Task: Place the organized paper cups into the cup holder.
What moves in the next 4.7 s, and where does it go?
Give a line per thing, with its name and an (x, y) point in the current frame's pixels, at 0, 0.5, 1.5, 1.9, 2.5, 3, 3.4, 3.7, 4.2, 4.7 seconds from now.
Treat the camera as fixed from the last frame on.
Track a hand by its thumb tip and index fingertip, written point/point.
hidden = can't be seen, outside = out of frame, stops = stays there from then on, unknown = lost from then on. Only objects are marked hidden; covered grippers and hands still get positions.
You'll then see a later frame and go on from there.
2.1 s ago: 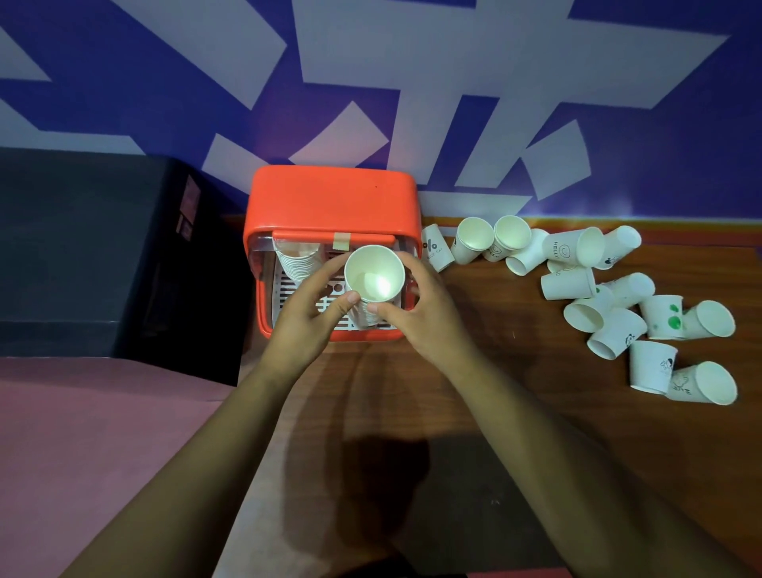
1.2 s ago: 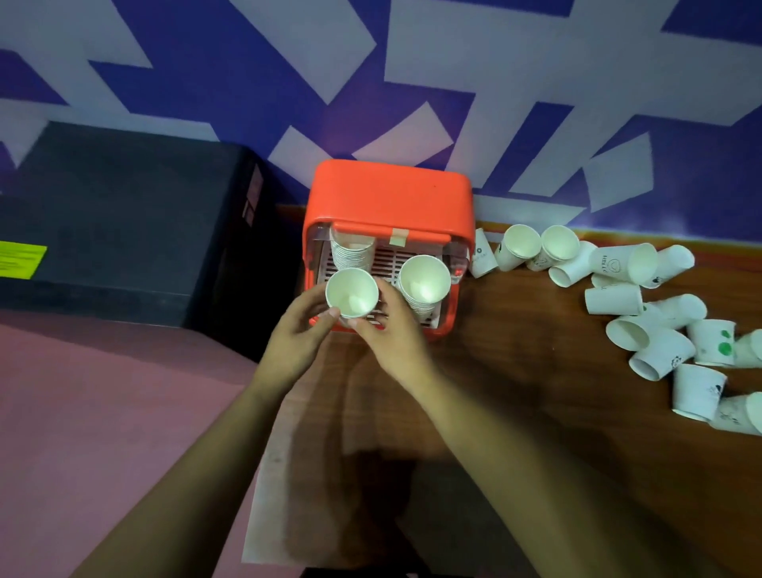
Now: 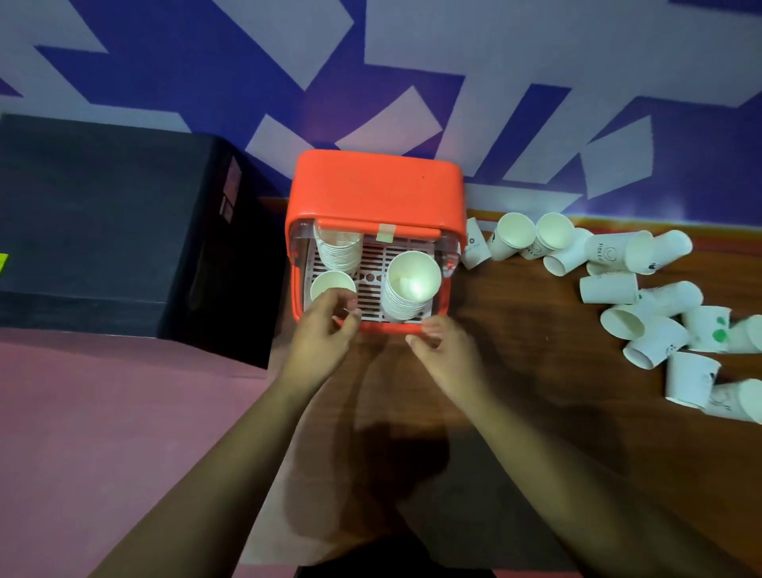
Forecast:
tall stack of white paper cups: (410, 286) (411, 271) (416, 266) (413, 258) (411, 258) (413, 255) (414, 275) (436, 291) (441, 377) (362, 417)
left hand: (353, 313)/(355, 306) (393, 301)/(393, 268) (395, 299)/(394, 270) (396, 284)/(394, 253) (396, 280)/(395, 245) (400, 273)/(395, 246) (402, 306)/(400, 273) (416, 332)/(399, 286) (445, 385)/(426, 310) (377, 410)/(374, 337)
right hand: (407, 339)/(418, 326) (409, 305)/(421, 271) (407, 304)/(423, 269) (407, 288)/(421, 258) (401, 283)/(414, 253) (406, 275)/(420, 246) (408, 308)/(420, 269) (424, 324)/(444, 279) (473, 328)/(469, 310) (412, 361)/(403, 363)

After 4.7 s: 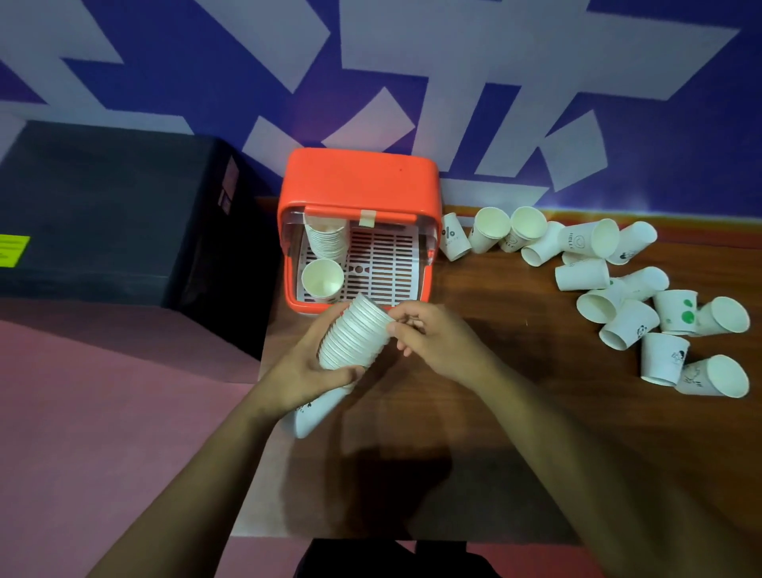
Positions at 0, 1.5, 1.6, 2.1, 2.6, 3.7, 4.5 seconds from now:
tall stack of white paper cups: (342, 360) (287, 362) (287, 361) (294, 357) (390, 295) (396, 266) (391, 263)
white paper cup with dark print: (370, 312) (323, 263) (322, 262) (330, 274) stops
left hand: (361, 372)/(357, 305) (300, 355)/(280, 306) (299, 353)/(279, 304) (307, 348)/(286, 301) (405, 308)/(384, 261) (393, 289)/(379, 243) (396, 291)/(379, 262)
right hand: (391, 325)/(383, 327) (330, 285)/(326, 280) (330, 284)/(323, 279) (340, 286)/(335, 272) (423, 262)/(409, 257) (416, 267)/(411, 245) (407, 277)/(400, 259)

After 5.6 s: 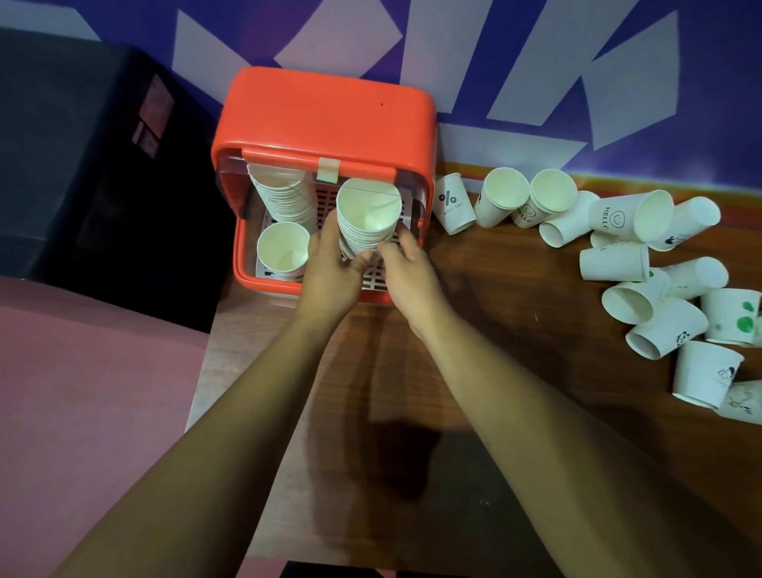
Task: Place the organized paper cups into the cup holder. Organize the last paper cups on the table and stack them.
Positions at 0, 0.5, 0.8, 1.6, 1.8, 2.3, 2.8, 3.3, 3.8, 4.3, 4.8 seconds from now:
tall stack of white paper cups: (368, 218) (381, 208) (368, 205) (364, 217) stops
paper cup with panda print: (666, 328) (666, 328) (666, 328) (666, 328) (666, 328) (666, 328) (673, 333) (652, 362) (699, 407) (643, 404) (655, 402)
white paper cup with black drawing: (706, 374) (706, 374) (706, 374) (706, 374) (706, 374) (706, 374) (699, 389) outside (716, 392) (641, 393) hidden
paper cup with line drawing: (743, 402) (743, 402) (743, 402) (743, 402) (743, 402) (743, 402) (743, 402) (743, 402) (743, 402) (759, 410) (649, 389)
left hand: (367, 255)/(350, 207) (362, 213)/(357, 190) (355, 211)/(341, 188) (364, 271)/(354, 245) (444, 286)/(438, 274) (707, 337)/(676, 313) (682, 351)/(642, 335) (668, 392)/(630, 357) (722, 439)/(683, 384) (649, 436)/(624, 389) (658, 437)/(646, 386)
right hand: (379, 242)/(376, 219) (382, 230)/(394, 200) (374, 220)/(390, 195) (430, 273)/(429, 251) (542, 297)/(550, 270) outside (731, 371)/(727, 362) outside outside outside (731, 409)/(721, 362)

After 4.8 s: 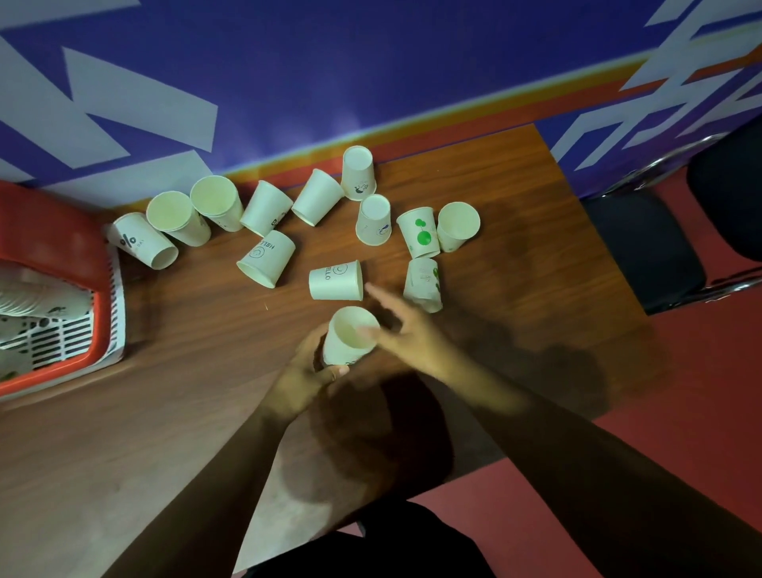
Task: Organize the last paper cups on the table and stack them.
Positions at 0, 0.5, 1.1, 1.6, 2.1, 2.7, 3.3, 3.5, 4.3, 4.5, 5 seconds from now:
HELLO smiley paper cup: (267, 259) (267, 259) (267, 259) (267, 259) (267, 259) (279, 251) (274, 257) (294, 306) (335, 372) hidden hidden
HELLO smiley paper cup: (337, 281) (337, 281) (325, 304) (215, 306) (332, 352) (342, 359) (342, 359) (342, 359) hidden hidden hidden
paper cup with green leaf print: (423, 284) (412, 283) (376, 290) (332, 354) (351, 373) hidden hidden hidden hidden hidden hidden
paper cup with green dots: (419, 232) (419, 232) (419, 232) (419, 232) (419, 232) (416, 229) (405, 228) (394, 245) (358, 316) (343, 346) (342, 368)
paper cup with line drawing: (354, 329) (343, 348) (343, 348) hidden hidden hidden hidden hidden hidden hidden hidden
left hand: (350, 371)/(342, 330) (293, 354)/(303, 323) (336, 324)/(328, 287) (236, 299)/(217, 271) (345, 376)/(337, 320) (287, 267)/(256, 234) (286, 282)/(259, 262) (303, 330)/(291, 268) (305, 329)/(303, 293) (332, 351)/(330, 314) (327, 364)/(321, 330)
right hand: (357, 329)/(367, 289) (406, 295)/(435, 282) (377, 300)/(402, 266) (317, 386)/(327, 321) (394, 339)/(401, 297) (402, 257)/(419, 228) (392, 246)/(413, 203) (389, 266)/(404, 214) (355, 347)/(363, 287) (340, 380)/(347, 305) (353, 386)/(354, 320)

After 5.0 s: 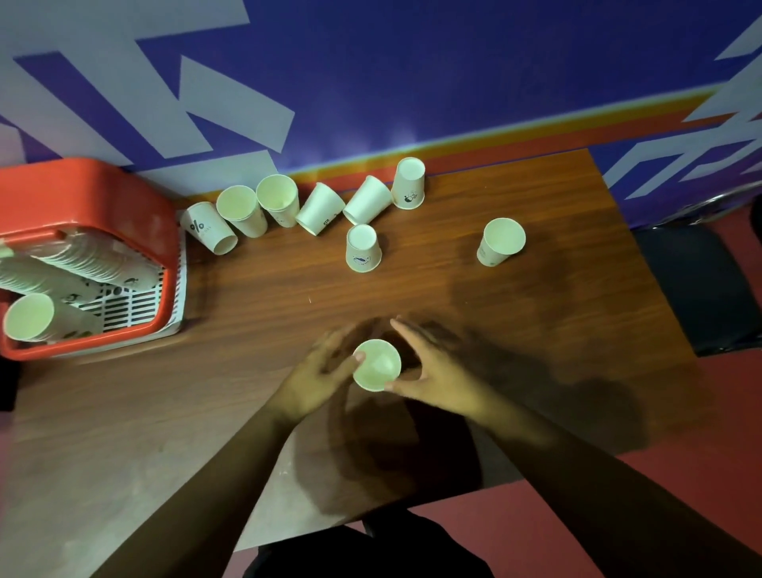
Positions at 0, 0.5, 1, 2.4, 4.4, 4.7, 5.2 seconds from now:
nested pair of white paper cups: (279, 199) (279, 199) (279, 199) (279, 199) (282, 196) (268, 206) (263, 285)
paper cup with yellow print: (367, 200) (367, 200) (367, 200) (367, 200) (346, 212) (341, 208) (352, 337)
paper cup with blue print: (363, 248) (371, 248) (340, 251) (363, 327) (381, 378) stops
white paper cup: (500, 241) (495, 237) (474, 252) (372, 383) hidden hidden hidden
left hand: (365, 357)/(362, 325) (380, 259)/(372, 219) (341, 248)/(323, 240) (343, 348)/(346, 321) (285, 210)/(272, 208) (274, 214)/(264, 219) (243, 256)/(243, 247)
right hand: (387, 381)/(395, 319) (463, 251)/(500, 210) (473, 262)/(475, 261) (369, 340)/(378, 294) (365, 200)/(370, 204) (363, 211)/(363, 213) (354, 349)/(356, 325)

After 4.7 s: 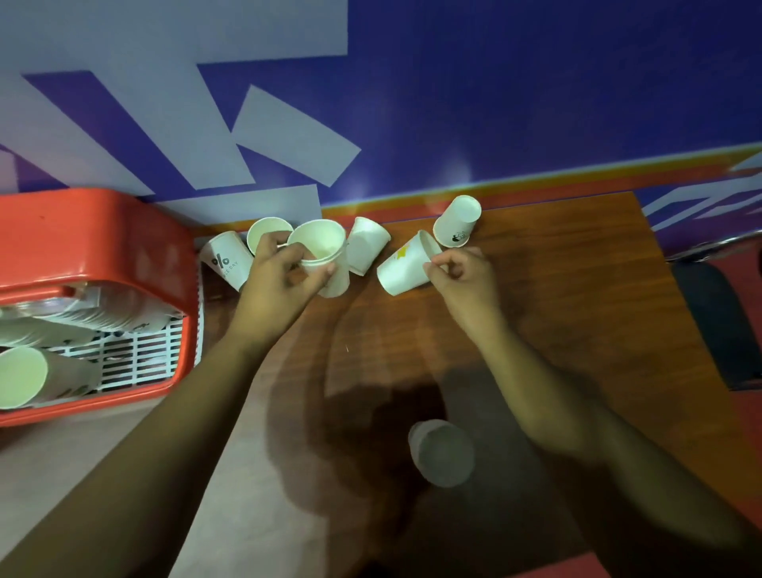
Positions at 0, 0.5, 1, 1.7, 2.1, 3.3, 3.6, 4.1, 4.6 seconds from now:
paper cup with percent sign: (229, 259) (229, 259) (229, 259) (229, 259) (229, 259) (238, 256) (242, 258) (240, 255) (258, 334)
nested pair of white paper cups: (320, 254) (333, 371) (361, 438) (472, 441) (440, 437) (444, 450) stops
white paper cup with small dark logo: (364, 244) (364, 244) (364, 244) (364, 244) (364, 244) (361, 245) (357, 249) (341, 282) (346, 313)
paper cup with yellow print: (408, 263) (473, 472) (475, 498) (466, 519) hidden hidden hidden hidden hidden
left hand: (332, 268)/(316, 270) (324, 346)/(312, 323) (364, 424)/(346, 398) (489, 474)/(460, 408) (444, 482)/(432, 412) (241, 273)/(225, 242) (250, 271)/(225, 246) (253, 274)/(230, 233) (267, 363)/(233, 307)
right hand: (429, 265)/(429, 267) (454, 461)/(459, 433) (454, 504)/(459, 432) (500, 445)/(480, 424) (468, 475)/(463, 418) (367, 242)/(384, 220) (362, 245)/(376, 231) (352, 282)/(356, 284) (326, 300)/(341, 294)

